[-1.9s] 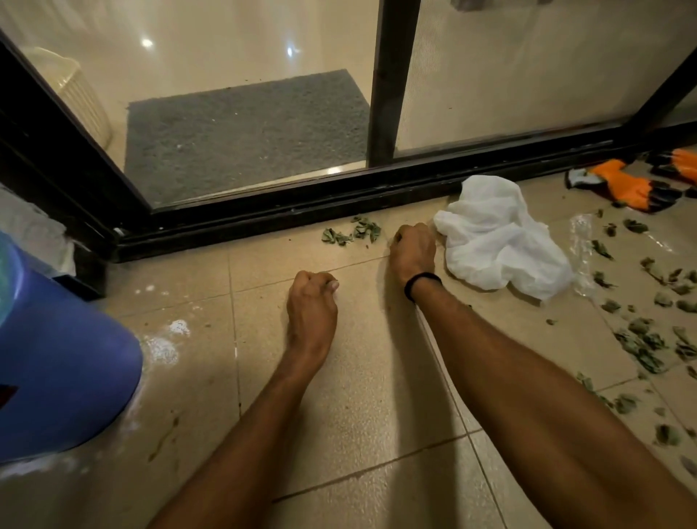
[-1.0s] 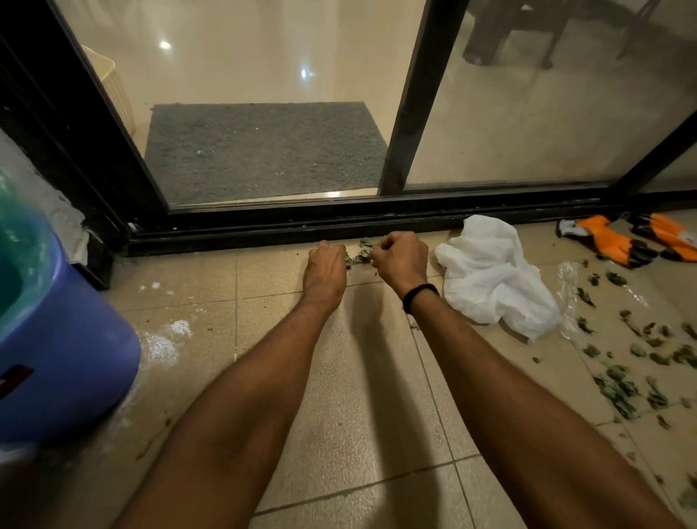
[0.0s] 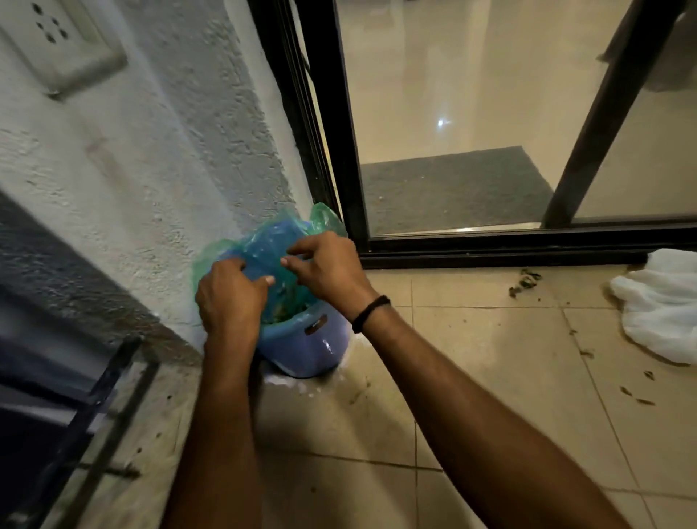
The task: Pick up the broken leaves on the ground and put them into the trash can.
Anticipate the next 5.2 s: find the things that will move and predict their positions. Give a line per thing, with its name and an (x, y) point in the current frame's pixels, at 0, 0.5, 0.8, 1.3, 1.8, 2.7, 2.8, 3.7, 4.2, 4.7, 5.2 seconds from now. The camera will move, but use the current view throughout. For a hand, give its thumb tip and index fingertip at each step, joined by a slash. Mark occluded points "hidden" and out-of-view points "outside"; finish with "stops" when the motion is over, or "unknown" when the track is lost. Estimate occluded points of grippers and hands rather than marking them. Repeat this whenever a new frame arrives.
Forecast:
small bunch of green leaf scraps: (526, 282) (526, 282) (526, 282) (516, 279) (519, 273) (528, 258) (470, 225) hidden hidden hidden hidden
left hand: (269, 275)/(248, 267) (511, 245)/(501, 236) (526, 292)/(517, 282) (501, 310)/(501, 312) (527, 295)/(520, 276) (453, 278)/(460, 279) (393, 235)/(398, 235) (502, 261)/(506, 256) (588, 361)/(572, 335) (592, 353)/(587, 351) (540, 387)/(552, 386)
right hand: (283, 260)/(290, 255) (535, 289)/(528, 292) (563, 299)/(578, 292) (524, 279)/(521, 275) (576, 299)/(578, 296) (524, 243)/(522, 239) (475, 217)/(472, 210) (498, 298)/(495, 307) (671, 404)/(662, 392) (635, 400)/(624, 392) (660, 443)/(645, 450)

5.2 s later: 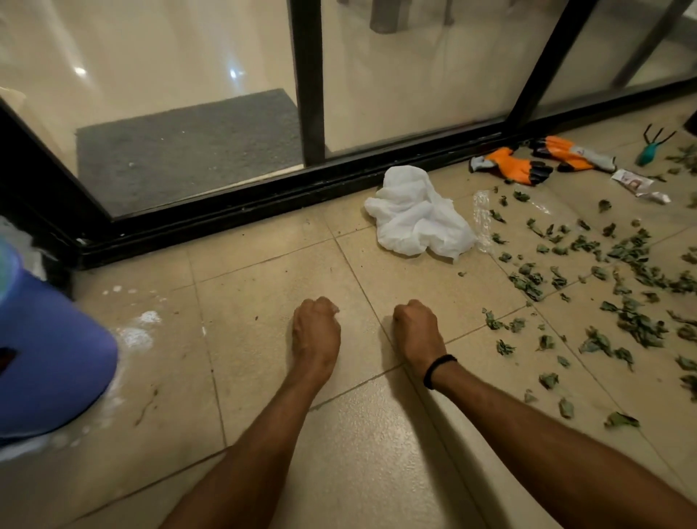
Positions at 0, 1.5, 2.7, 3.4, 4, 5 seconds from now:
curled green leaf pieces: (621, 420) (621, 420) (625, 424) (619, 421) (604, 408) (519, 322)
left hand: (323, 316)/(332, 310) (386, 263)/(378, 251) (520, 385)/(536, 381) (552, 389)/(544, 387) (574, 413)/(566, 417) (502, 333)/(497, 330)
right hand: (406, 321)/(399, 331) (427, 287)/(432, 293) (646, 447)/(642, 438) (659, 454)/(654, 434) (612, 415)/(604, 415) (530, 324)/(523, 306)

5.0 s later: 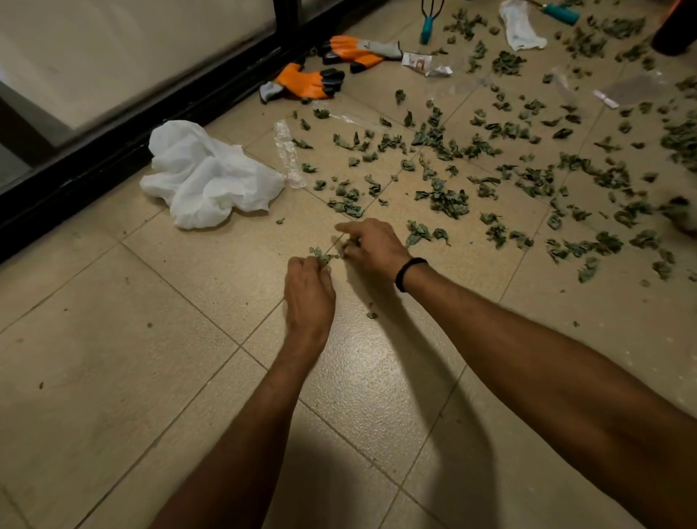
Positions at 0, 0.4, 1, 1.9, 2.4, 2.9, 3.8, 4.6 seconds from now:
curled green leaf pieces: (347, 245) (355, 235) (133, 256) hidden hidden hidden hidden hidden
crumpled green leaf bits: (320, 256) (323, 251) outside hidden hidden hidden hidden hidden
clump of broken green leaves: (345, 201) (345, 201) (345, 201) (345, 201) (345, 201) (345, 201) (345, 201) (355, 188)
sprig of wilted green leaves: (426, 233) (426, 233) (426, 233) (426, 233) (426, 233) (426, 233) (419, 231) (438, 225)
left hand: (324, 267)/(321, 266) (321, 259)/(330, 258) (156, 244)/(155, 250) unknown
right hand: (349, 245)/(340, 230) (361, 235)/(359, 232) (225, 227)/(227, 219) outside (335, 291)/(338, 286) (365, 324)/(370, 320) (425, 238)/(427, 226) (429, 227)/(436, 218)

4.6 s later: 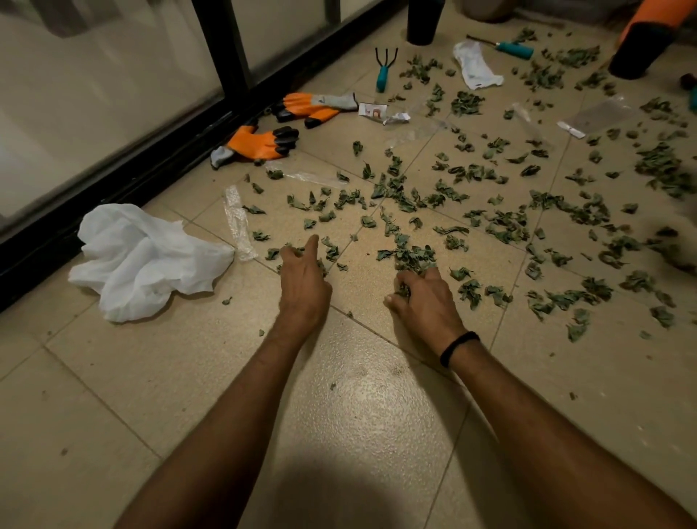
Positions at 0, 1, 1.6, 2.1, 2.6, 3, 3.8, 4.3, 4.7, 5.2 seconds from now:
clump of broken green leaves: (309, 255) (287, 263) (165, 287) hidden hidden hidden hidden hidden hidden hidden
sprig of wilted green leaves: (403, 289) (303, 259) (238, 290) hidden hidden hidden hidden hidden hidden hidden
left hand: (311, 281)/(313, 236) (272, 275)/(280, 268) (167, 302)/(149, 303) unknown
right hand: (393, 293)/(400, 280) (310, 252)/(300, 241) (240, 275)/(243, 269) unknown

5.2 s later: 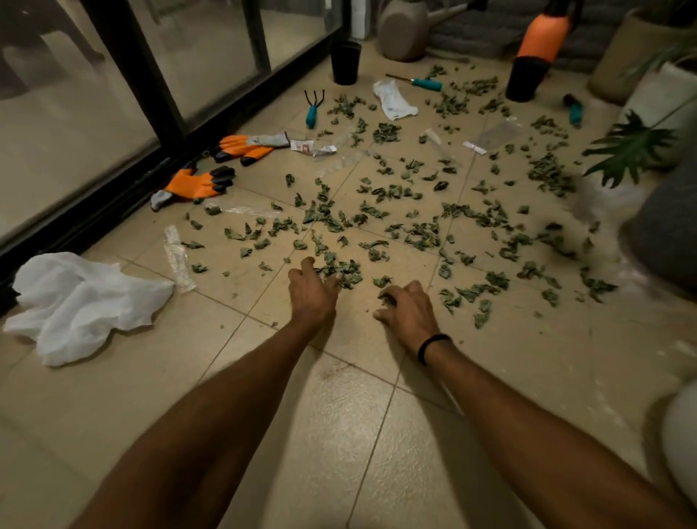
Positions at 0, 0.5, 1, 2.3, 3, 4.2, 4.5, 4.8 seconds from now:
handful of dried green leaves: (342, 273) (323, 276) (339, 270) hidden hidden (282, 290) (33, 346) hidden
bunch of dried green leaves: (387, 294) (380, 293) (379, 290) (400, 298) (471, 293) (348, 293) (153, 316) outside
left hand: (337, 276)/(314, 264) (323, 279)/(318, 283) (344, 274)/(347, 268) (346, 310)/(355, 305) (346, 312)/(354, 314) (284, 290)/(299, 303) (24, 357)/(30, 356) outside
right hand: (379, 311)/(386, 301) (378, 288)/(380, 283) (372, 296)/(374, 276) (397, 298)/(396, 290) (475, 303)/(471, 305) (341, 291)/(341, 292) (123, 311)/(125, 310) outside

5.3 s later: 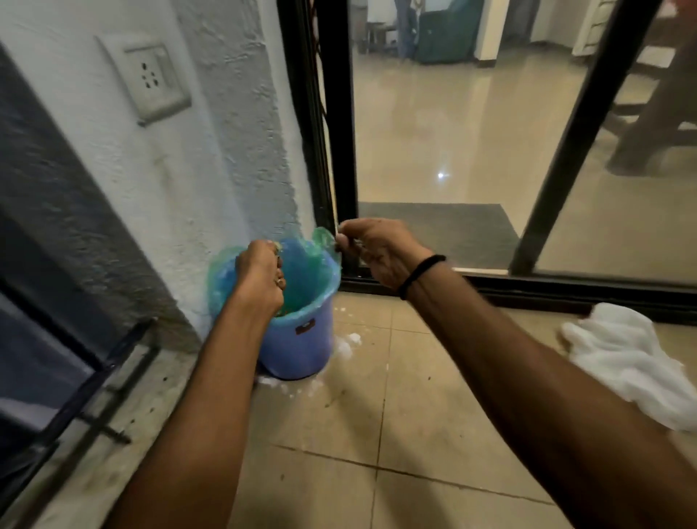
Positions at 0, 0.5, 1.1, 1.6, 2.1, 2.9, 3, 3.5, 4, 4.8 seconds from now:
left hand: (271, 257)/(272, 251) (258, 239)/(261, 249) (400, 231)/(394, 226) (641, 278)/(640, 268) outside outside outside outside outside outside
right hand: (334, 237)/(334, 233) (297, 267)/(295, 271) (444, 260)/(442, 258) outside outside outside outside outside outside outside

